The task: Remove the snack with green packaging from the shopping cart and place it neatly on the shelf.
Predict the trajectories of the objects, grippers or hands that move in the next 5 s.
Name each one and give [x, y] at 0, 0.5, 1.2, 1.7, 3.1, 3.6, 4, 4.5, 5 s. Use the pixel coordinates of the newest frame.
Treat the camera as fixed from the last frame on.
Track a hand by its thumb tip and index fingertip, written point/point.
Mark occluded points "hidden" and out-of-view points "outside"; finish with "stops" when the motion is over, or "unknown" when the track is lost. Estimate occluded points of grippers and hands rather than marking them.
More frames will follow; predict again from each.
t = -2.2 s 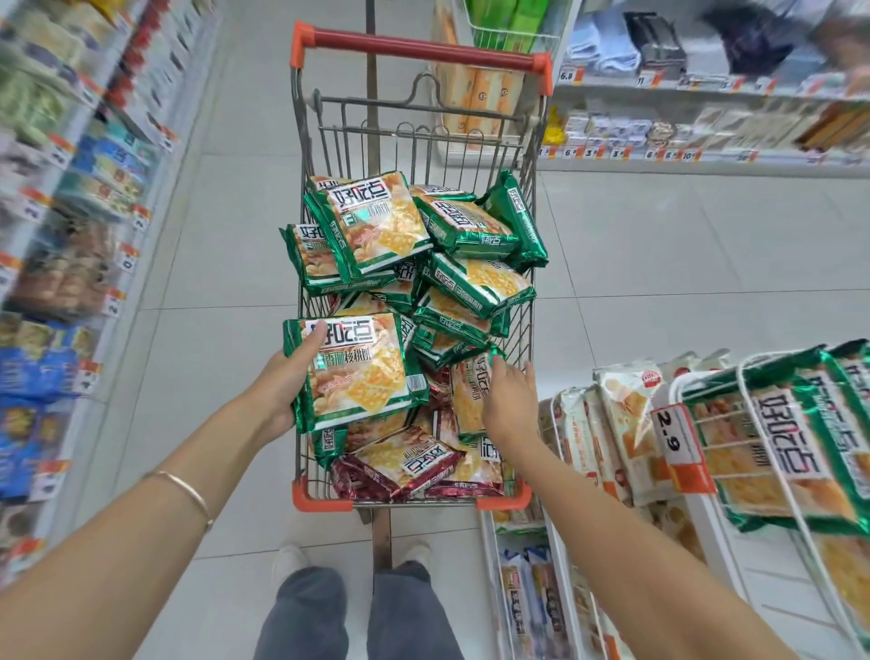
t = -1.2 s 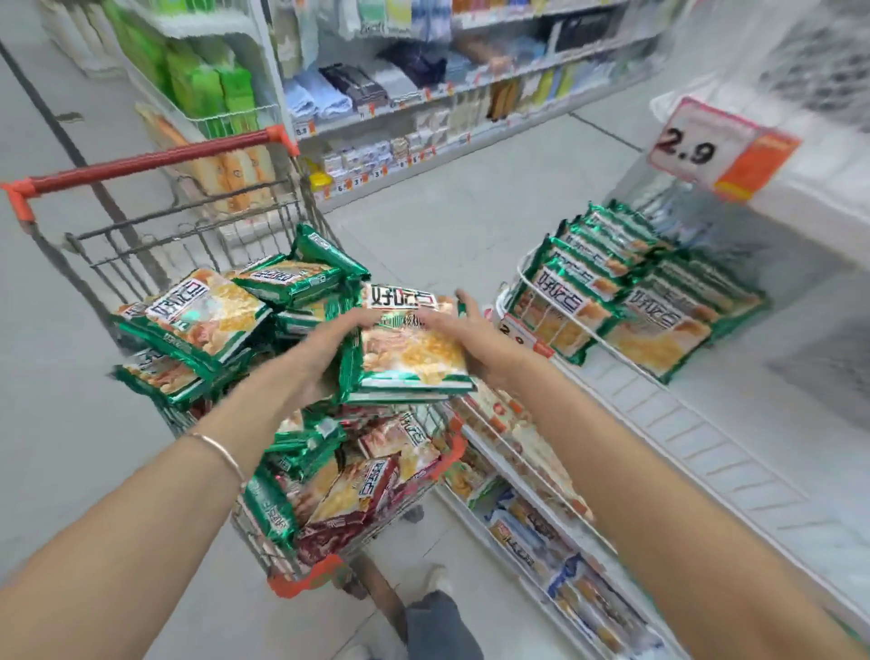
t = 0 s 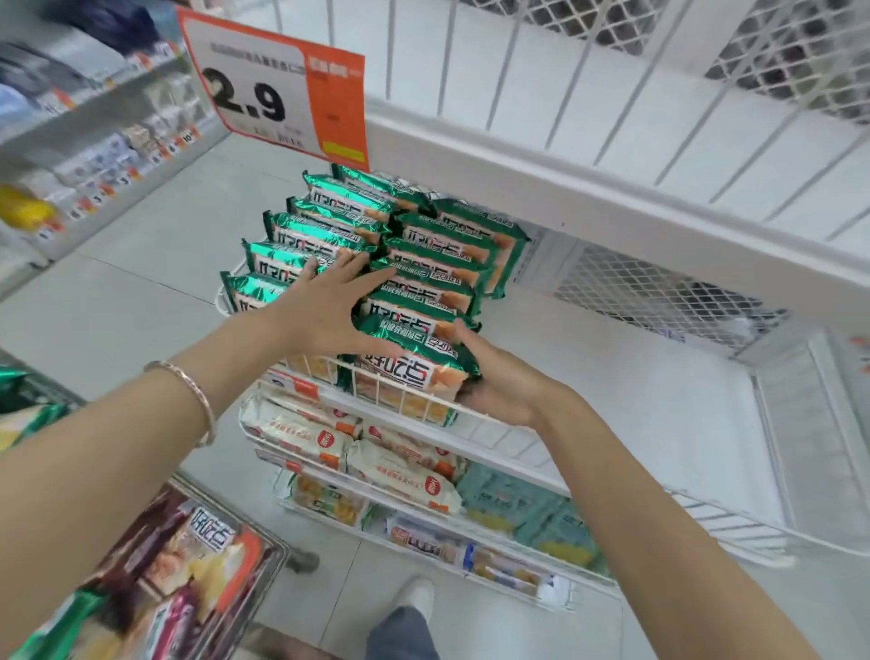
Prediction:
green snack pack: outside outside outside outside outside outside outside [307, 374] [588, 279]
green snack pack: outside outside outside outside outside outside outside [522, 353] [572, 333]
left hand: [405, 349]/[398, 268] [396, 334]/[386, 260] outside outside outside outside outside [528, 331]/[433, 273] [552, 319]/[543, 250]
right hand: [449, 327]/[430, 347] [400, 337]/[401, 290] [80, 575]/[76, 574] outside outside outside outside [537, 337]/[518, 321] [566, 354]/[594, 309]

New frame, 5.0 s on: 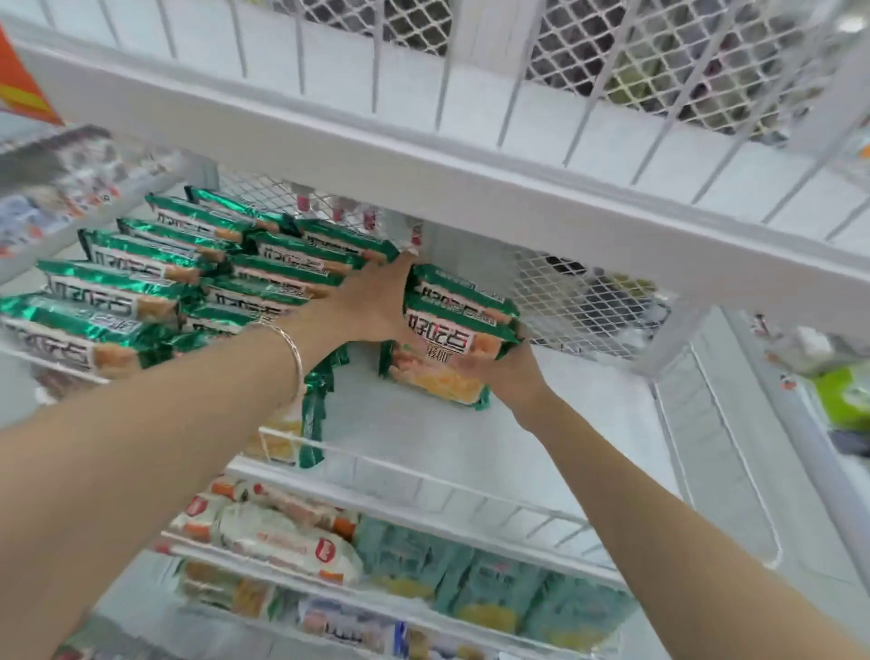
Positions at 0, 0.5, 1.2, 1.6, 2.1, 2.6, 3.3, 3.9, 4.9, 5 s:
green snack pack: [465, 293] [452, 277] stops
green snack pack: [446, 347] [427, 325] [404, 318] [414, 303] stops
green snack pack: outside outside outside outside outside outside outside hidden [322, 314] [433, 279]
green snack pack: outside outside outside outside outside outside outside outside [408, 357] [441, 364]
left hand: [422, 333]/[410, 263] [387, 333]/[413, 237] [385, 318]/[403, 236] [318, 281]/[314, 222] outside unknown
right hand: [437, 370]/[476, 324] [426, 362]/[459, 313] [416, 367]/[412, 297] [392, 338]/[394, 297] outside outside outside outside [443, 406]/[435, 395] [471, 404]/[457, 377]

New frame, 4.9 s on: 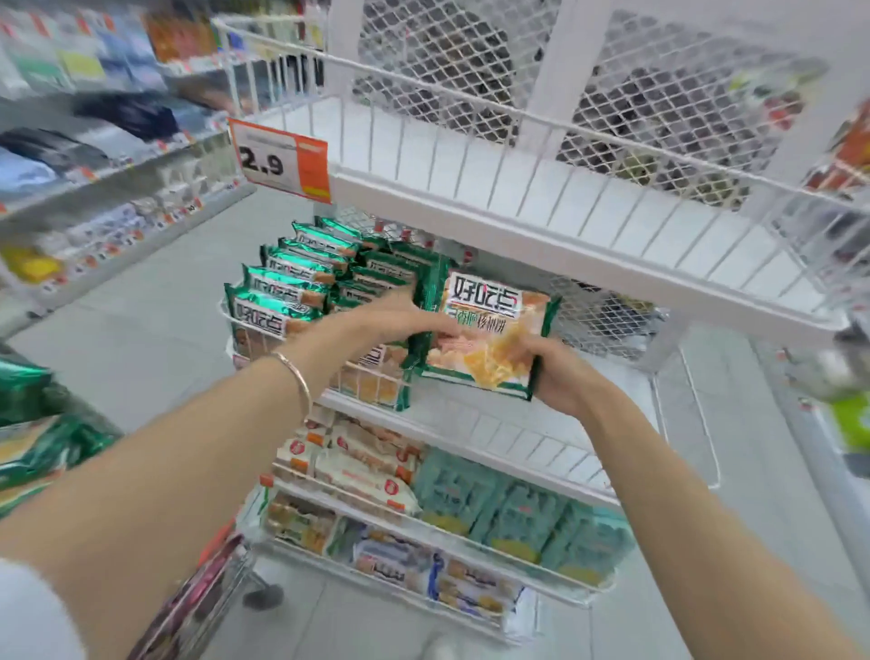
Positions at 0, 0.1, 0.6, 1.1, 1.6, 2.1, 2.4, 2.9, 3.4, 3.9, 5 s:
green snack pack: [432, 306] [494, 289] [463, 318] stops
green snack pack: [487, 331] [498, 341] [451, 354] [443, 354] [452, 344] stops
green snack pack: outside outside outside outside outside outside outside outside outside outside [290, 449]
green snack pack: outside outside outside outside outside outside outside outside outside outside [302, 379]
left hand: [476, 328]/[434, 299] [496, 343]/[457, 292] [433, 361]/[448, 285] [425, 348]/[442, 290] [401, 325]/[391, 275] outside outside outside outside outside [285, 365]/[290, 376]
right hand: [502, 361]/[497, 355] [514, 369]/[506, 352] [436, 373]/[469, 334] [452, 385]/[469, 321] [443, 346]/[455, 305] [138, 449]/[138, 397] outside outside outside outside [319, 346]/[331, 369]

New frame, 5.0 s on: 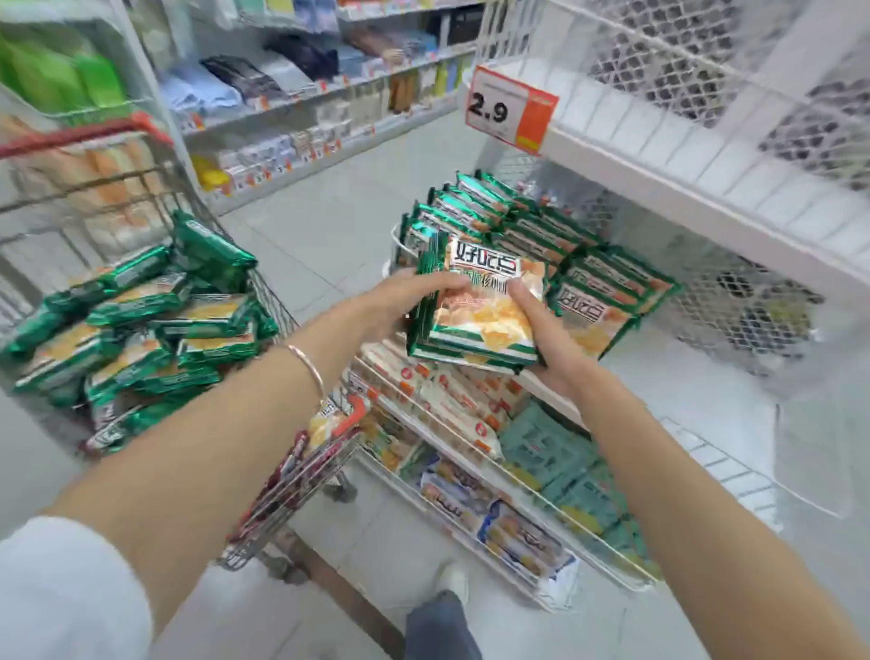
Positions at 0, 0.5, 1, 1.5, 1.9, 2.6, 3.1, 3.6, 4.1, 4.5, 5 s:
green snack pack: [455, 357] [628, 305] [592, 326] [595, 322] [590, 317] [590, 317] hidden hidden hidden hidden hidden
green snack pack: [478, 302] [602, 339] [574, 364] stops
green snack pack: [183, 423] [183, 423] [183, 423] [183, 423] [183, 423] [183, 423] [181, 420] [159, 425] outside outside [234, 369]
green snack pack: [146, 484] [146, 484] [146, 484] [146, 484] [146, 484] [146, 484] [146, 484] [164, 453] [178, 429] [181, 382] [238, 321]
left hand: [477, 285]/[457, 300] [601, 333]/[592, 277] [588, 332]/[586, 290] [581, 324]/[575, 285] [572, 317]/[568, 277] [337, 320]/[321, 310] [17, 399]/[25, 413] [27, 349]/[30, 359] outside outside [179, 266]/[190, 300]
right hand: [502, 277]/[487, 304] [600, 358]/[619, 334] [600, 318]/[577, 345] [598, 338]/[590, 363] [581, 330]/[586, 304] [427, 326]/[413, 321] [227, 418]/[226, 409] [135, 379]/[157, 393] [200, 475]/[201, 409] [214, 359]/[212, 369] [261, 276]/[252, 309]

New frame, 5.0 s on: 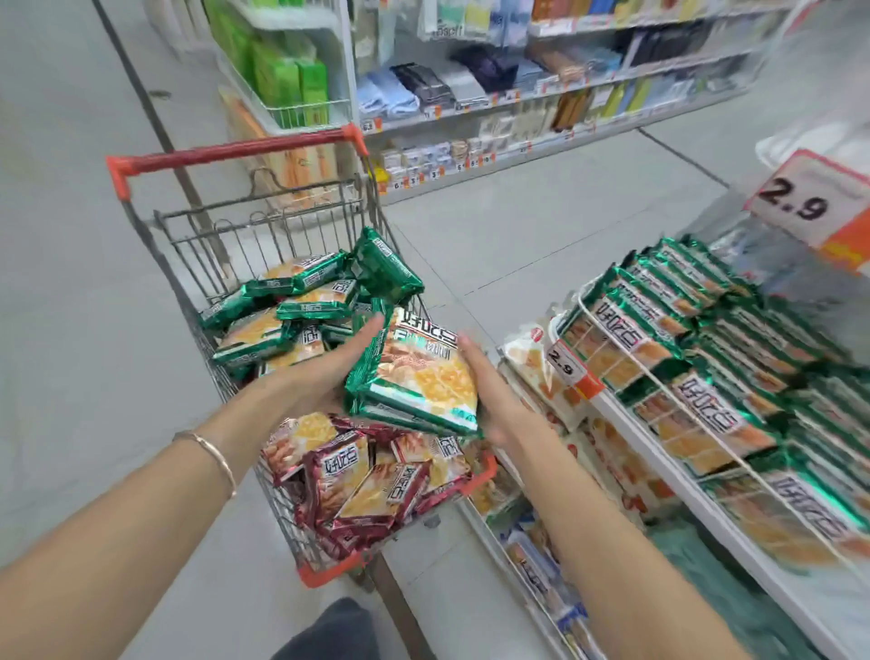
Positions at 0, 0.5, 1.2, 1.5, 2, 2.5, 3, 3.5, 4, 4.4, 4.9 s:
green snack pack: [401, 412] [845, 547] outside outside outside stops
green snack pack: [421, 370] [869, 473] outside outside stops
green snack pack: [386, 267] [386, 267] [386, 267] [386, 267] [386, 267] [386, 267] [386, 267] [386, 267] [360, 272] [345, 285] [295, 310]
left hand: [393, 314]/[379, 334] [810, 425]/[791, 447] outside outside outside outside [492, 391]/[470, 339] [312, 359]/[295, 349] [269, 309]/[274, 313] [266, 282]/[280, 310] [286, 280]/[279, 270]
right hand: [454, 329]/[429, 353] [868, 492]/[813, 472] outside outside outside outside [616, 421]/[620, 429] [427, 312]/[421, 292] [366, 302]/[391, 263] [362, 310]/[356, 293] [306, 288]/[311, 284]

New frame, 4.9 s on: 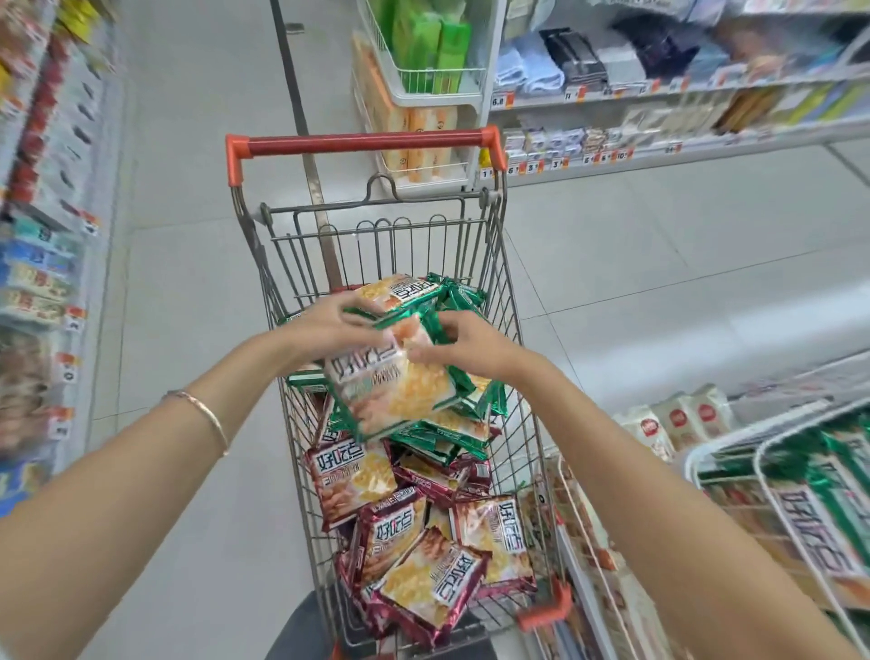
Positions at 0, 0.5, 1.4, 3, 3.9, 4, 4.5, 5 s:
green snack pack: [390, 374] [345, 375] [395, 444] outside hidden hidden hidden hidden
green snack pack: [455, 380] [458, 378] [482, 397] outside hidden hidden hidden hidden
left hand: [389, 344]/[383, 318] [338, 376]/[339, 382] [382, 414]/[378, 414] outside outside outside [444, 544]/[425, 481] [351, 430]/[338, 412]
right hand: [410, 356]/[414, 343] [458, 400]/[478, 411] [494, 389]/[477, 392] outside outside outside [574, 591]/[588, 532] [477, 432]/[488, 447]

